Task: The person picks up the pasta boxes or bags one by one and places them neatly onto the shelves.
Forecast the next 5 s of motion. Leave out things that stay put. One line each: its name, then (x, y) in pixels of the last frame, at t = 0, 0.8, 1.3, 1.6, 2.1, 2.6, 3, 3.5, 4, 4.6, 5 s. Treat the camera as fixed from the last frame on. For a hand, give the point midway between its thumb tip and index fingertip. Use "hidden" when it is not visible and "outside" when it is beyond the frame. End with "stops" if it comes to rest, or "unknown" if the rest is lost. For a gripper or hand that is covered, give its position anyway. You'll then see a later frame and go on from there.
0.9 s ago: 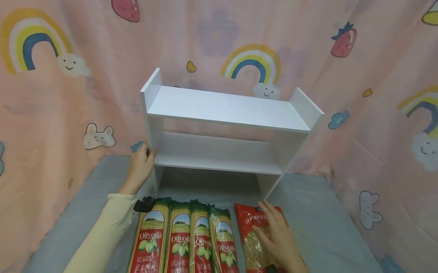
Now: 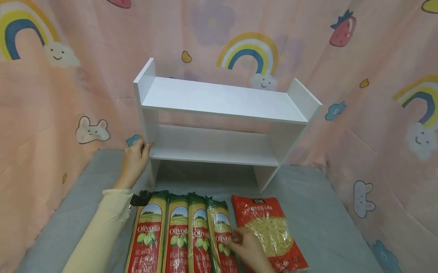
green and red Olivoilà spaghetti pack: (223, 239) (222, 238) (222, 239) (222, 240) (223, 243) (221, 243) (222, 245) (222, 249) (223, 243) (225, 237) (228, 229)
right hand: (234, 234) (231, 241) (232, 237) (235, 237) (229, 242) (232, 242) (230, 249) (231, 253) (235, 249) (236, 237) (238, 227)

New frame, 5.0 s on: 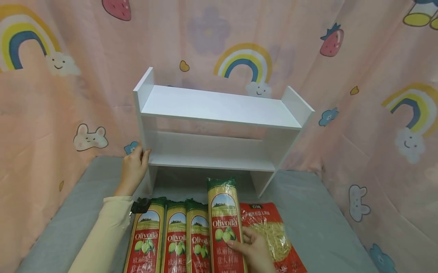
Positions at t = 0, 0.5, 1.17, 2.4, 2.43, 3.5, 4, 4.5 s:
green and red Olivoilà spaghetti pack: (226, 233) (226, 222) (222, 201) (199, 133) (199, 132) (184, 106) stops
right hand: (236, 231) (236, 215) (231, 196) (210, 124) (209, 122) (196, 100) (198, 103) (201, 102)

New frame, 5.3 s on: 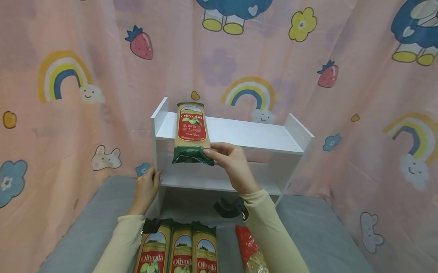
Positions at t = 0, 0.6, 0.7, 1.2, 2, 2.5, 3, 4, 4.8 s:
right hand: (212, 148) (208, 146) (211, 147) (228, 173) (238, 224) (239, 240) (235, 254) (229, 267) outside

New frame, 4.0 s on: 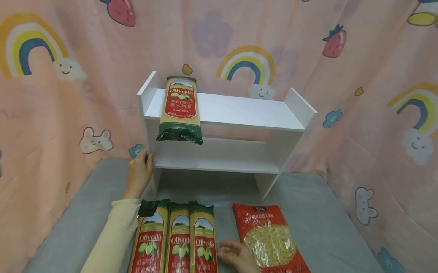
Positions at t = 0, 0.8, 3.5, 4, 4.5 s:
right hand: (226, 246) (221, 254) (213, 254) (213, 249) (218, 244)

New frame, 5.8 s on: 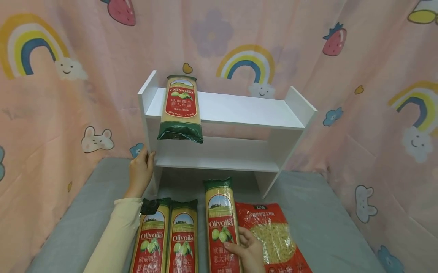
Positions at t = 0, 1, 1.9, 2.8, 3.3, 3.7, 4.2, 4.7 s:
green and red Olivoilà spaghetti pack: (222, 232) (231, 220) (234, 203) (236, 160) (232, 132) (231, 116) (226, 112) (226, 115)
right hand: (234, 233) (245, 213) (247, 197) (249, 150) (246, 122) (245, 105) (239, 100) (243, 110)

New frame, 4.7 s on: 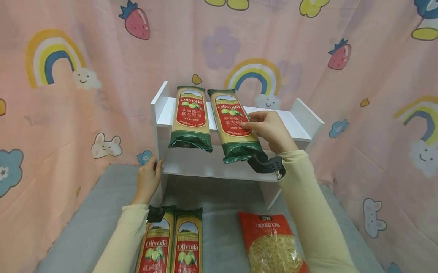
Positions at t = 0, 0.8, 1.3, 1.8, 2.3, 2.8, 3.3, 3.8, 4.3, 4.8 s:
right hand: (250, 120) (252, 138) (249, 137) (250, 138) (251, 163) (241, 187) (232, 205) (226, 226) (217, 244) (215, 257)

